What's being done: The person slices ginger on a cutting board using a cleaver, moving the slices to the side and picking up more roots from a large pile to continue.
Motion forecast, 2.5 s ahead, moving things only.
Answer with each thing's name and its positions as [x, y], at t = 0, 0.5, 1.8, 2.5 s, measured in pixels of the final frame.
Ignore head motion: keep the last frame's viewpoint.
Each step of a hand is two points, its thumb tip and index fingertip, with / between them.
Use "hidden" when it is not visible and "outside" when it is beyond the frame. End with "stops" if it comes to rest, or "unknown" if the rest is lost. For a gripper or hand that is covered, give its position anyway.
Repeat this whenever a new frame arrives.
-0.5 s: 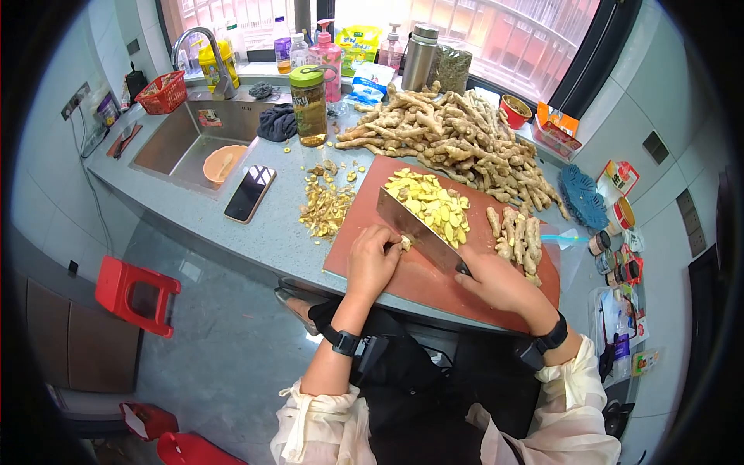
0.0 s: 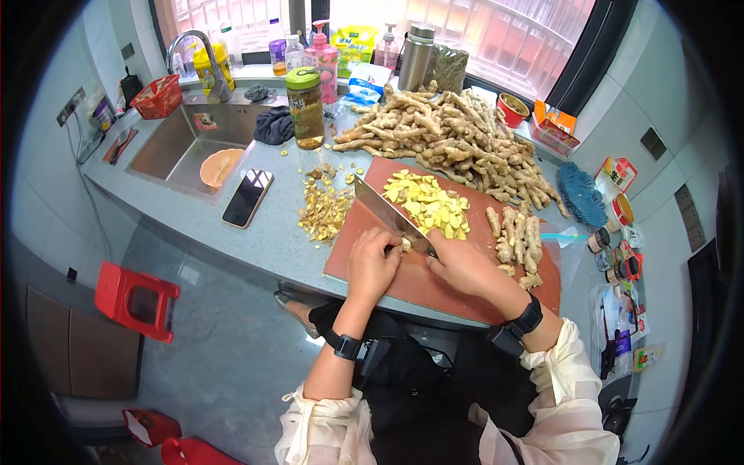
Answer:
steel cleaver with black handle: [396, 219] [424, 227] [424, 233] [405, 225]
right hand: [430, 263]/[439, 249] [461, 278]/[464, 257] [460, 281]/[467, 264] [438, 270]/[447, 256]

